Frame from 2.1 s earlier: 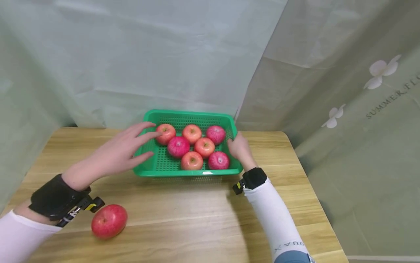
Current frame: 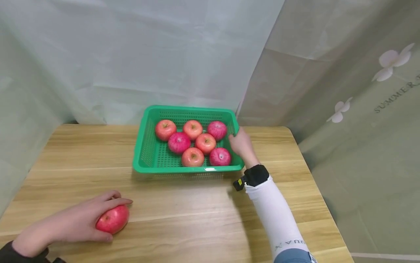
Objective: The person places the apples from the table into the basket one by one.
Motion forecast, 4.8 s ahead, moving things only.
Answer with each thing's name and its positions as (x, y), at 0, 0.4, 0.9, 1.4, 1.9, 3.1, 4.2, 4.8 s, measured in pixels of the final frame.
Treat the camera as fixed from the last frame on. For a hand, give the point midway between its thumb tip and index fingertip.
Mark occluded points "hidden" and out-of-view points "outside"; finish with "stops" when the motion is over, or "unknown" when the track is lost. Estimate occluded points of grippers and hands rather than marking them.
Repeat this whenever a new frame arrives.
red apple: (112, 218) (113, 219) (113, 219) (115, 219) (122, 206) (148, 164) (154, 153) (161, 157)
left hand: (114, 223) (116, 225) (114, 225) (116, 224) (123, 212) (147, 167) (152, 160) (159, 165)

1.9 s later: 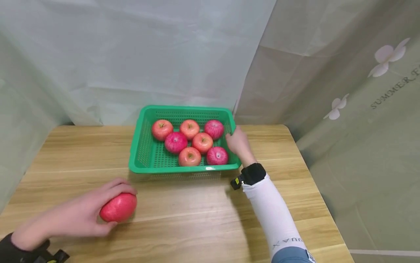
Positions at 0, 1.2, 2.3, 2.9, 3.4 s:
red apple: (118, 207) (143, 164) (150, 153) (157, 157) (159, 160)
left hand: (118, 213) (142, 167) (148, 160) (155, 165) (157, 164)

